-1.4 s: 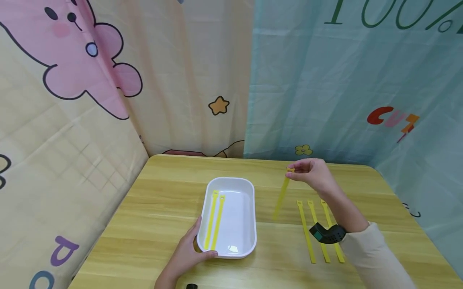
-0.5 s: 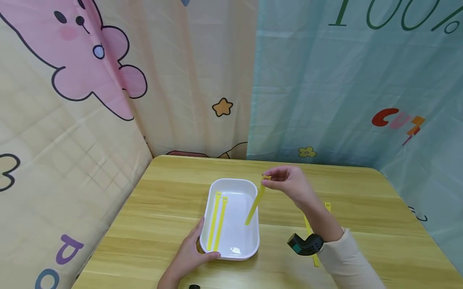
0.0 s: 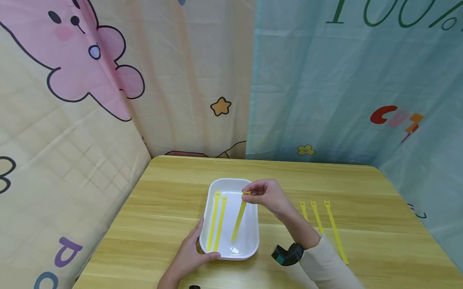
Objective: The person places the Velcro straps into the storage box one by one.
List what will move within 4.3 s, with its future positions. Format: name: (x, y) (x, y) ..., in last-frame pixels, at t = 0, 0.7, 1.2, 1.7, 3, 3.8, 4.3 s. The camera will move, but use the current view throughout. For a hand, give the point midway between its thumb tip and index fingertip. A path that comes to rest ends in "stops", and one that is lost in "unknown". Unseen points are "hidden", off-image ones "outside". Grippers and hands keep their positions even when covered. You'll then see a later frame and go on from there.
yellow Velcro strap: (240, 217) (230, 225) stops
right hand: (241, 196) (232, 203) (231, 202) (231, 199) (230, 195) (228, 197) (227, 199)

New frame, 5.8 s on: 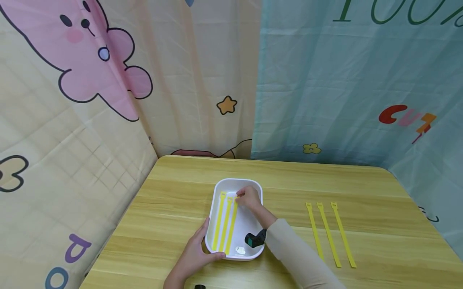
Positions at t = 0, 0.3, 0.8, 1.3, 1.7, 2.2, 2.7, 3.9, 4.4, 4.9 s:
right hand: (235, 199) (236, 195) (234, 191) (244, 185) (250, 185) (262, 187) (276, 188) (308, 196) (311, 202) (309, 206)

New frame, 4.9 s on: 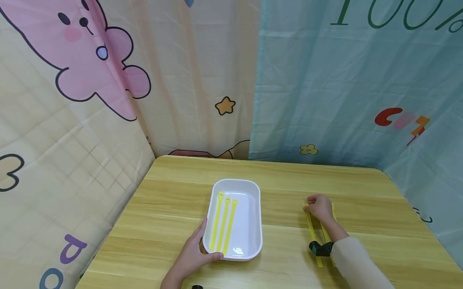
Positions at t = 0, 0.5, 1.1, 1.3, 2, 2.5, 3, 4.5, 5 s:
right hand: (306, 206) (305, 205) (305, 207) (304, 207) (303, 208) (302, 205) (302, 204) (298, 179) (294, 175)

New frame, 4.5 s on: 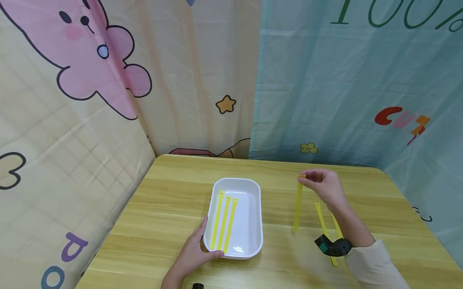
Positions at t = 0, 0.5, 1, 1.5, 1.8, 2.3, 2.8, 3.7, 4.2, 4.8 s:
yellow Velcro strap: (298, 203) (292, 199) (283, 195) (264, 199) (252, 210) (241, 221) (239, 226) stops
right hand: (298, 178) (294, 174) (286, 170) (270, 176) (256, 186) (244, 198) (241, 203) (241, 199) stops

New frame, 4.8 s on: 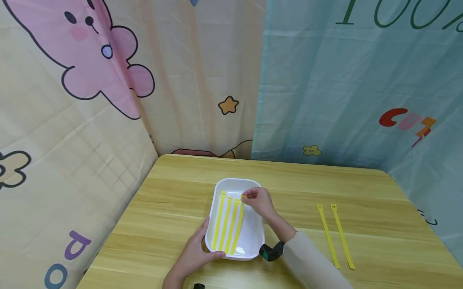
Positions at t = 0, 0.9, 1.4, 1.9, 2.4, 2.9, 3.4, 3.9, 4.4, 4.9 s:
right hand: (241, 199) (241, 199) (241, 198) (241, 197) (241, 196) (240, 196) (252, 197) (270, 198) (294, 204) (308, 207)

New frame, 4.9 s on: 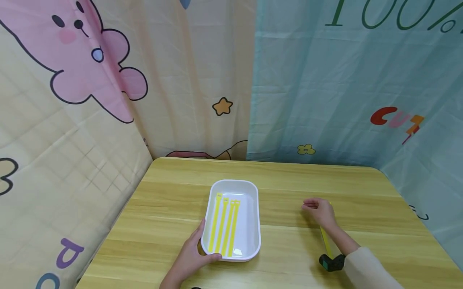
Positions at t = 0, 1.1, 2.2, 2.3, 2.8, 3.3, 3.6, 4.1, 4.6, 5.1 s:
yellow Velcro strap: (326, 238) (326, 238) (324, 234) (323, 234) (322, 236) (322, 235) (322, 235) (321, 237) (315, 233) (313, 220)
right hand: (303, 206) (315, 205) (313, 207) (313, 208) (312, 209) (312, 208) (314, 206) (314, 203) (309, 198) (311, 189)

